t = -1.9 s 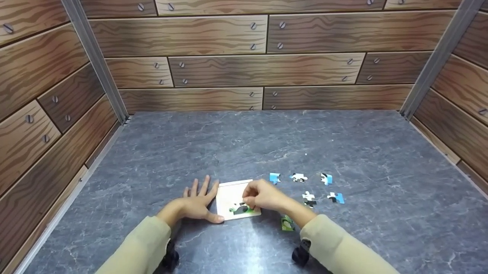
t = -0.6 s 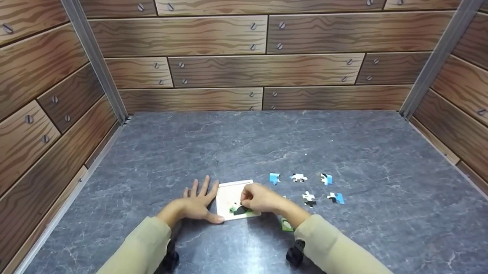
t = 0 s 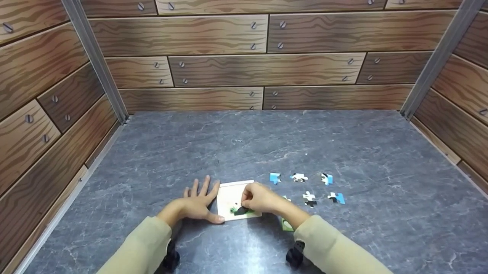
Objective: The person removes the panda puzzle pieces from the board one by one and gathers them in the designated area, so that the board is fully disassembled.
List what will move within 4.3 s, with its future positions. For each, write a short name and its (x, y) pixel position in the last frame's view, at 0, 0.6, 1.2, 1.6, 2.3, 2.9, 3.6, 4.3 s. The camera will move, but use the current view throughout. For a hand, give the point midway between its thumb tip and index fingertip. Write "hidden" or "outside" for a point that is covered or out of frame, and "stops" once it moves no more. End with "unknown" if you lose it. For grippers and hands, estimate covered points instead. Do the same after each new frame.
black, white and green puzzle piece: (240, 209) (239, 209) (240, 209) (244, 208) (266, 207) (289, 206) (312, 219) (315, 222)
right hand: (252, 206) (251, 206) (253, 209) (257, 207) (277, 205) (299, 206) (321, 216) (324, 214)

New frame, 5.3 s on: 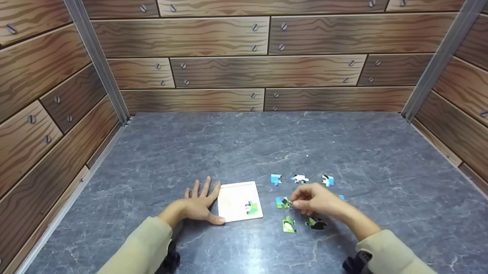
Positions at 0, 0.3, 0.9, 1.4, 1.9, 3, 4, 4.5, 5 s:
green corner puzzle piece with blue tab: (252, 208) (252, 208) (252, 208) (252, 208) (252, 208) (254, 208) (282, 208) (304, 206) (334, 212)
right hand: (298, 205) (288, 205) (268, 205) (260, 205) (259, 206) (261, 206) (289, 206) (310, 205) (339, 210)

